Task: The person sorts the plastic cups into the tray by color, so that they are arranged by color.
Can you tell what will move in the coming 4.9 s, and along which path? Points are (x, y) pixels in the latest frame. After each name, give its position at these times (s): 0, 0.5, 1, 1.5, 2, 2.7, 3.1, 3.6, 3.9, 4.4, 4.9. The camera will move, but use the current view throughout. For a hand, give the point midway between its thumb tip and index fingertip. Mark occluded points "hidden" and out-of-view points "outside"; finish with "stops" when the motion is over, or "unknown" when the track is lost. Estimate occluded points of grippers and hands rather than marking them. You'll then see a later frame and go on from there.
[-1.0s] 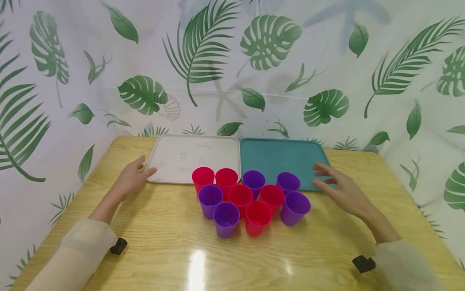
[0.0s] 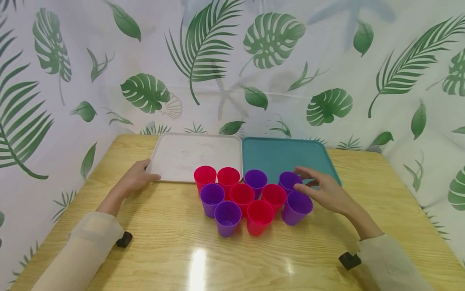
purple plastic cup: (289, 183) (289, 183) (288, 182) (288, 181) (289, 179) (309, 156) (322, 144) (324, 139) (321, 141) stops
right hand: (296, 175) (294, 176) (289, 177) (289, 175) (290, 173) (313, 148) (324, 136) stops

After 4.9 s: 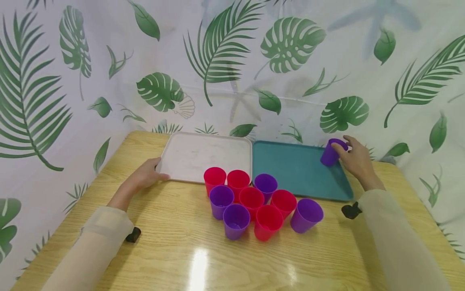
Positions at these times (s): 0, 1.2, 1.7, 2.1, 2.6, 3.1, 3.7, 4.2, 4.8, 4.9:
purple plastic cup: (307, 216) (307, 216) (307, 216) (307, 216) (306, 215) (307, 215) (307, 214) (322, 200) (335, 169) (336, 166)
right hand: (337, 140) (322, 172) (315, 190) (311, 198) (308, 203) (307, 204) (308, 203) (323, 189) (337, 161) (339, 158)

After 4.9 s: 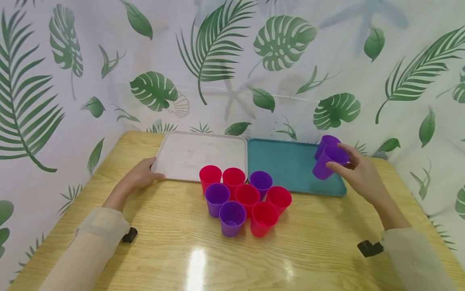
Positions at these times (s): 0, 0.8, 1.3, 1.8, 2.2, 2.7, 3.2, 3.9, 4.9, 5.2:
purple plastic cup: (329, 162) (324, 142) (316, 134) (306, 136) (301, 140) stops
right hand: (332, 154) (324, 134) (316, 128) (308, 131) (304, 134) (304, 137) (305, 132) (281, 162) (265, 177) (264, 178)

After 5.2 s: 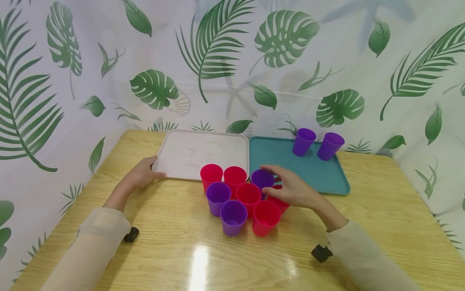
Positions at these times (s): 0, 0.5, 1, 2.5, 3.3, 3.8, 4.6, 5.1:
purple plastic cup: (262, 181) (261, 181) (262, 180) (287, 137) (277, 138) (278, 141) stops
right hand: (266, 176) (266, 176) (266, 176) (293, 130) (283, 130) (283, 132) (266, 163) (250, 195)

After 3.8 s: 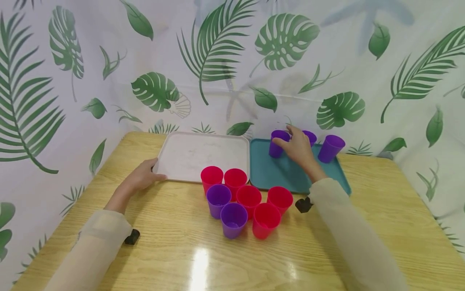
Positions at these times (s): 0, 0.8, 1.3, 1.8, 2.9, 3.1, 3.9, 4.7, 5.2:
purple plastic cup: (234, 221) (234, 221) (234, 221) (234, 221) (233, 220) (234, 220) (263, 181) (316, 158) (334, 163)
right hand: (284, 134) (266, 165) (251, 197) (243, 205) (241, 213) (241, 213) (272, 175) (320, 152) (337, 155)

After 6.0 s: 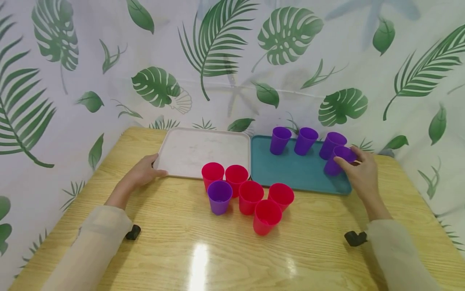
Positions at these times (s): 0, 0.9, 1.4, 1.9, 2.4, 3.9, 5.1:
right hand: (341, 151) (335, 150) (332, 141) (276, 159) (242, 181) (232, 193) (222, 196)

